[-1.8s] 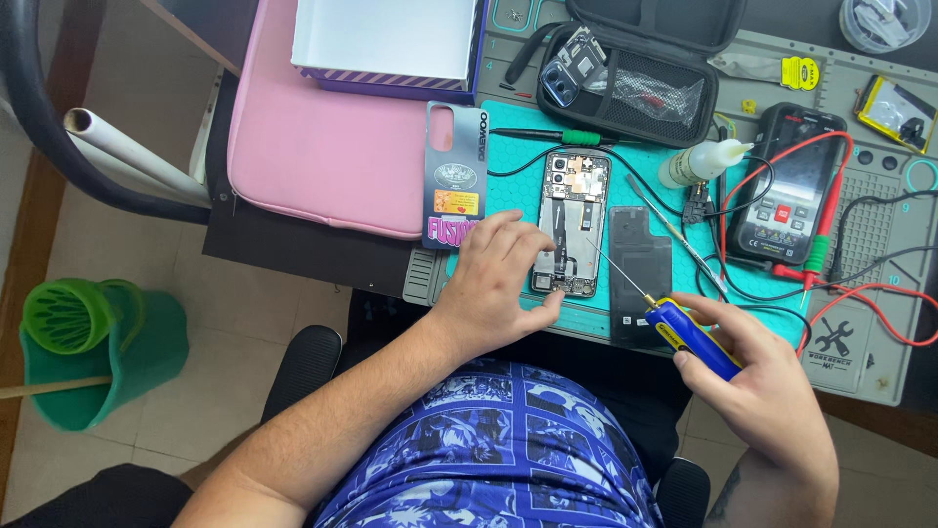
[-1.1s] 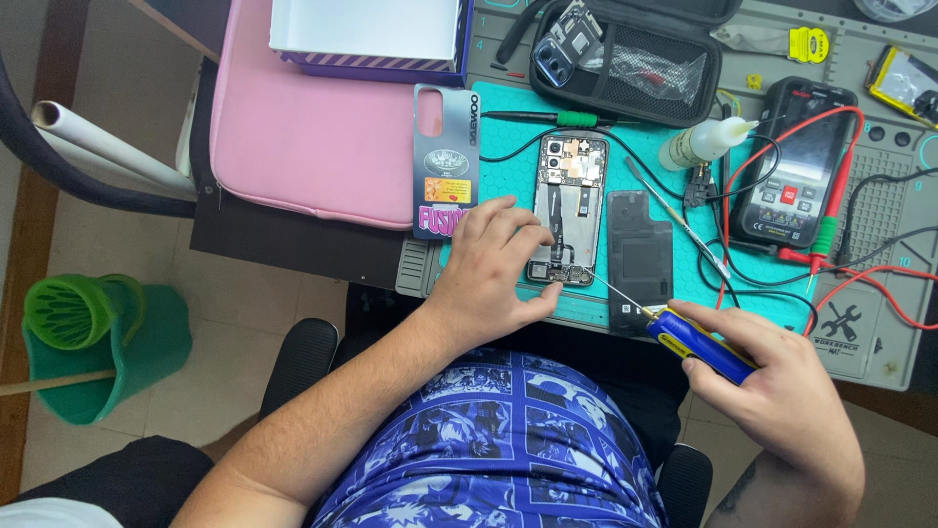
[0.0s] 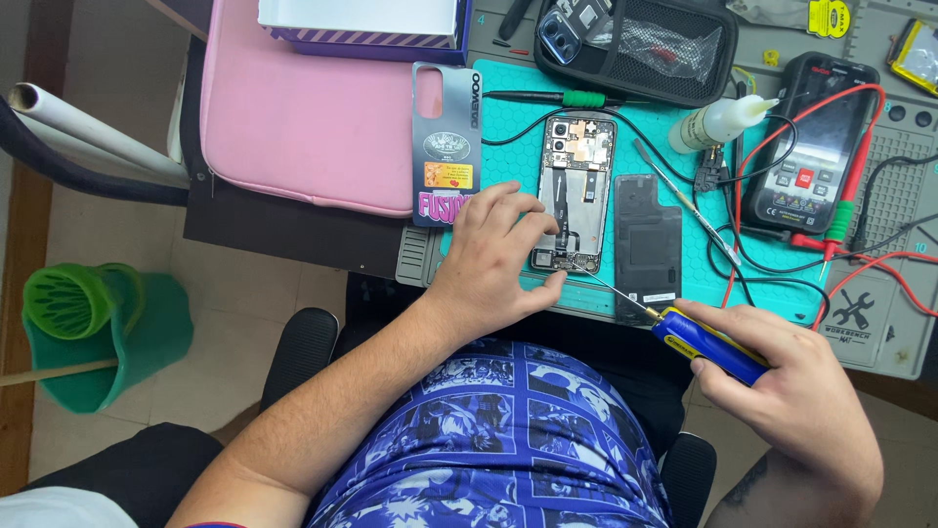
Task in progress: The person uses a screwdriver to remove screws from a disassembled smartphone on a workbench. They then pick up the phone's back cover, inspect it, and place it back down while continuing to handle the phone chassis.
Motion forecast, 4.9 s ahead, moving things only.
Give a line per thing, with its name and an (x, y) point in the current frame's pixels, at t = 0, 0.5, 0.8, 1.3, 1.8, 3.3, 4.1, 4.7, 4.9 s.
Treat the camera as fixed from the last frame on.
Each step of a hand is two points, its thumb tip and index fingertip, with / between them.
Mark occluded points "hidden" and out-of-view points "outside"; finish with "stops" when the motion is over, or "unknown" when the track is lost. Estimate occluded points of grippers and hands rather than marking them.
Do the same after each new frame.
blue and yellow electric screwdriver: (699, 340) (699, 337) (700, 335) (690, 336) (694, 336) (691, 333) (688, 271) (667, 258) (666, 258)
right hand: (699, 367)/(678, 309) (702, 366)/(680, 306) (703, 365)/(683, 306) (694, 363)/(669, 308) (696, 364)/(675, 308) (691, 359)/(669, 304) (686, 292)/(680, 237) (668, 278)/(659, 226) (664, 279)/(658, 225)

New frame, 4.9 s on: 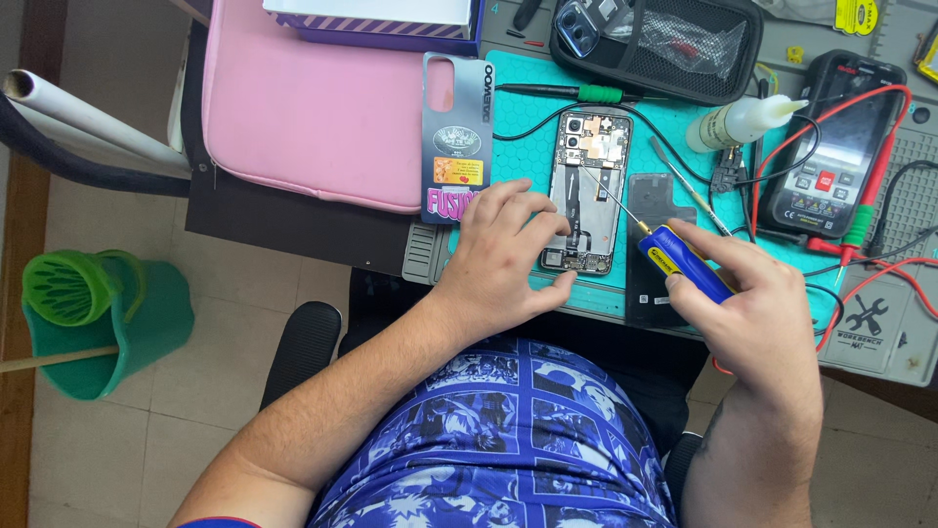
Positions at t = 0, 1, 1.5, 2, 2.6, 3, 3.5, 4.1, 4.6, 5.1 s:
blue and yellow electric screwdriver: (679, 261) (692, 274) (726, 290) (688, 289) (707, 298) (705, 297) (702, 291) (695, 279) (675, 267) (682, 272)
left hand: (569, 275)/(562, 235) (569, 273)/(563, 232) (569, 277)/(562, 234) (571, 277)/(562, 233) (583, 275)/(580, 220) (593, 284)/(580, 202) (592, 289)/(571, 163) (596, 284)/(566, 163) (594, 280)/(565, 172) (592, 281)/(564, 172)
right hand: (677, 283)/(671, 227) (689, 296)/(689, 239) (720, 319)/(737, 251) (686, 313)/(678, 256) (707, 328)/(698, 266) (705, 325)/(697, 265) (704, 320)/(694, 258) (690, 304)/(689, 247) (674, 289)/(670, 230) (680, 296)/(678, 238)

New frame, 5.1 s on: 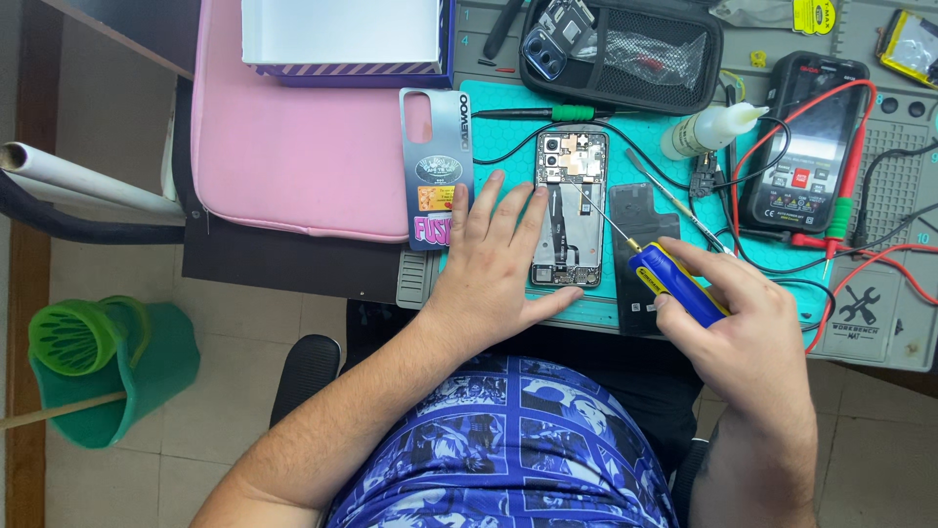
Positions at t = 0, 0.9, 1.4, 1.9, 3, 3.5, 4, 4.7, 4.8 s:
blue and yellow electric screwdriver: (668, 280) (677, 283) (678, 283) (695, 285) (675, 265) (682, 291) (709, 314) (615, 318) (610, 324)
left hand: (582, 295)/(544, 192) (580, 293)/(548, 201) (581, 293)/(549, 199) (579, 291)/(549, 197) (565, 297)/(531, 303) (560, 283)/(537, 287) (552, 276)/(540, 257) (612, 347)/(605, 285) (598, 332)/(603, 295)
right hand: (669, 304)/(661, 247) (674, 305)/(667, 249) (674, 306)/(668, 251) (694, 308)/(688, 253) (671, 286)/(664, 231) (681, 317)/(667, 261) (707, 344)/(696, 282) (618, 338)/(603, 283) (635, 341)/(595, 283)

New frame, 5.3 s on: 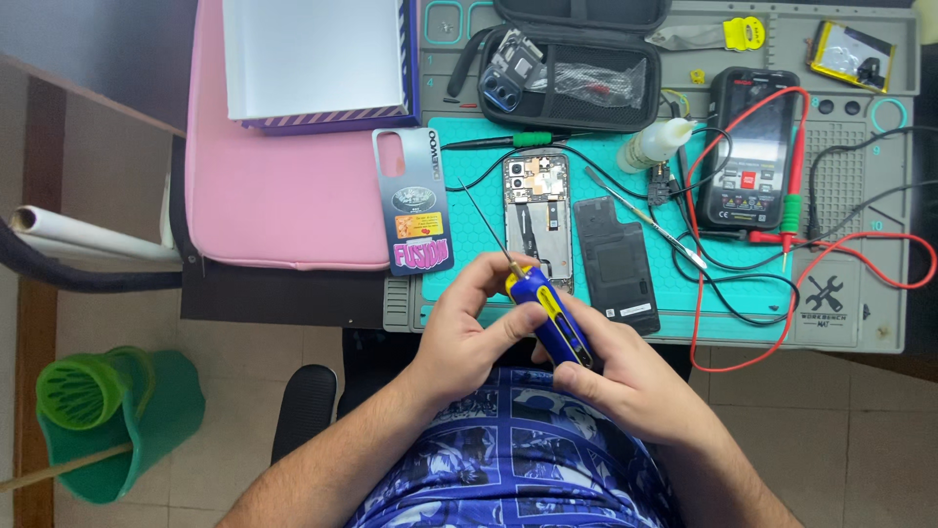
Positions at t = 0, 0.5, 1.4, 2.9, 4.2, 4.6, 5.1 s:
blue and yellow electric screwdriver: (545, 309) (470, 308) (471, 247) (480, 252) (465, 237) stops
left hand: (539, 308)/(534, 268) (474, 262)/(487, 251) (484, 258)/(470, 195) (510, 301)/(496, 279) (509, 306)/(507, 274) (511, 304)/(510, 276) (515, 302)/(514, 283)
right hand: (556, 373)/(537, 289) (583, 357)/(546, 321) (567, 363)/(542, 321) (567, 357)/(552, 315) (570, 328)/(585, 263) (588, 316)/(602, 260) (595, 348)/(593, 271)

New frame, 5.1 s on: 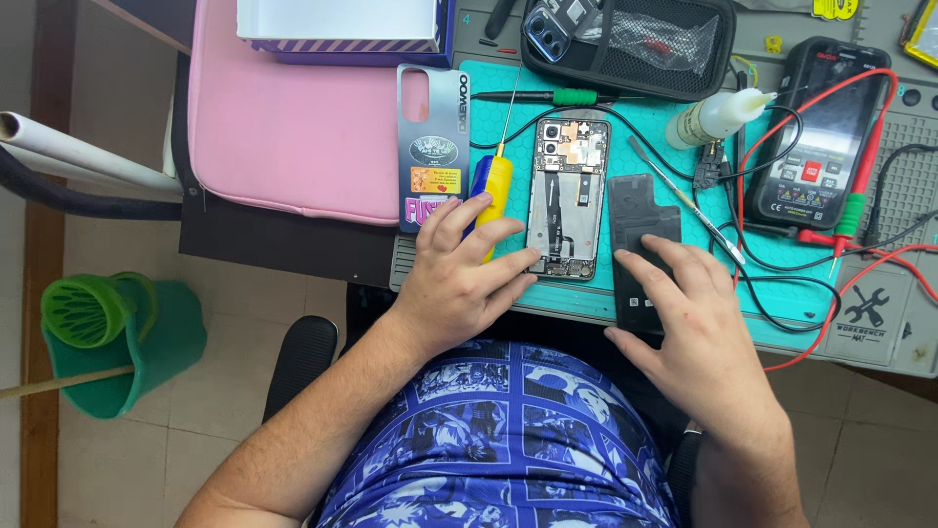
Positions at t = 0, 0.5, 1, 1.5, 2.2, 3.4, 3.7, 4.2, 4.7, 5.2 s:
blue and yellow electric screwdriver: (488, 198) (510, 205) stops
dark phone back cover: (645, 251) (644, 248) (640, 245) (638, 245) (677, 278) (625, 262) (629, 266) (637, 363) (622, 352) (652, 287)
left hand: (535, 277)/(536, 256) (536, 287)/(528, 267) (536, 283)/(526, 235) (538, 283)/(528, 238) (536, 281)/(529, 247) (579, 294)/(564, 292) (581, 298)/(567, 293) (593, 343)/(612, 346) (582, 319)/(597, 325) (578, 377)/(548, 188)
right hand: (612, 334)/(623, 253) (595, 325)/(620, 254) (608, 324)/(661, 229) (617, 322)/(650, 257) (775, 312)/(749, 304) (619, 329)/(616, 314) (615, 329)/(617, 323) (655, 293)/(685, 286) (648, 291)/(679, 289) (727, 289)/(756, 288)

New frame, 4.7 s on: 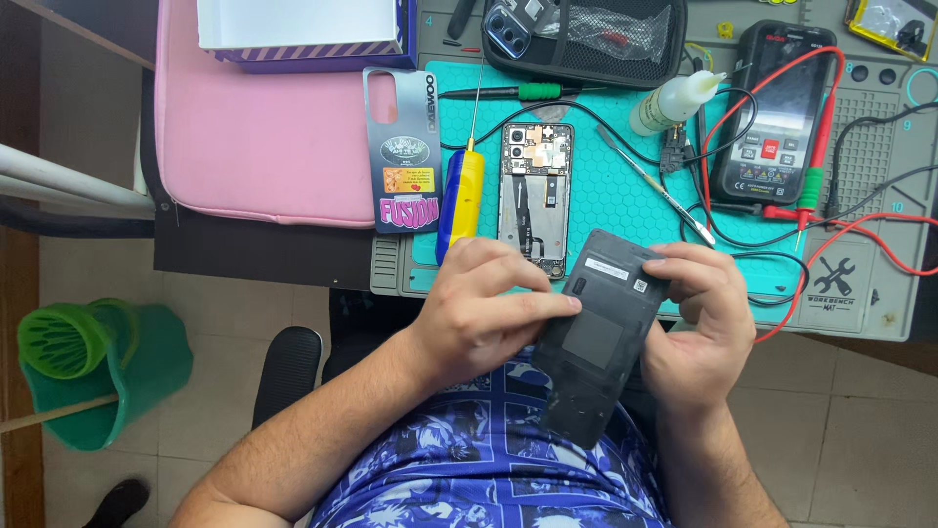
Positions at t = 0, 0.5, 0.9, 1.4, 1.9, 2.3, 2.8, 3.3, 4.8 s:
dark phone back cover: (598, 334) (625, 270) (603, 208) (575, 223) (573, 225) (571, 230) (622, 249) (602, 266) (608, 265)
left hand: (555, 304)/(570, 308) (554, 360)/(514, 179) (525, 249)/(524, 184) (517, 257)/(515, 207) (515, 258)/(510, 207) (517, 258)/(508, 209) (531, 244)/(514, 238) (544, 283)/(539, 207) (501, 225)/(515, 231)
right hand: (619, 274)/(648, 269) (695, 266)/(721, 263) (648, 264)/(709, 215) (619, 265)/(653, 188) (616, 266)/(650, 192) (618, 270)/(644, 208) (704, 259)/(697, 262) (692, 277)/(684, 278) (683, 290)/(688, 292)

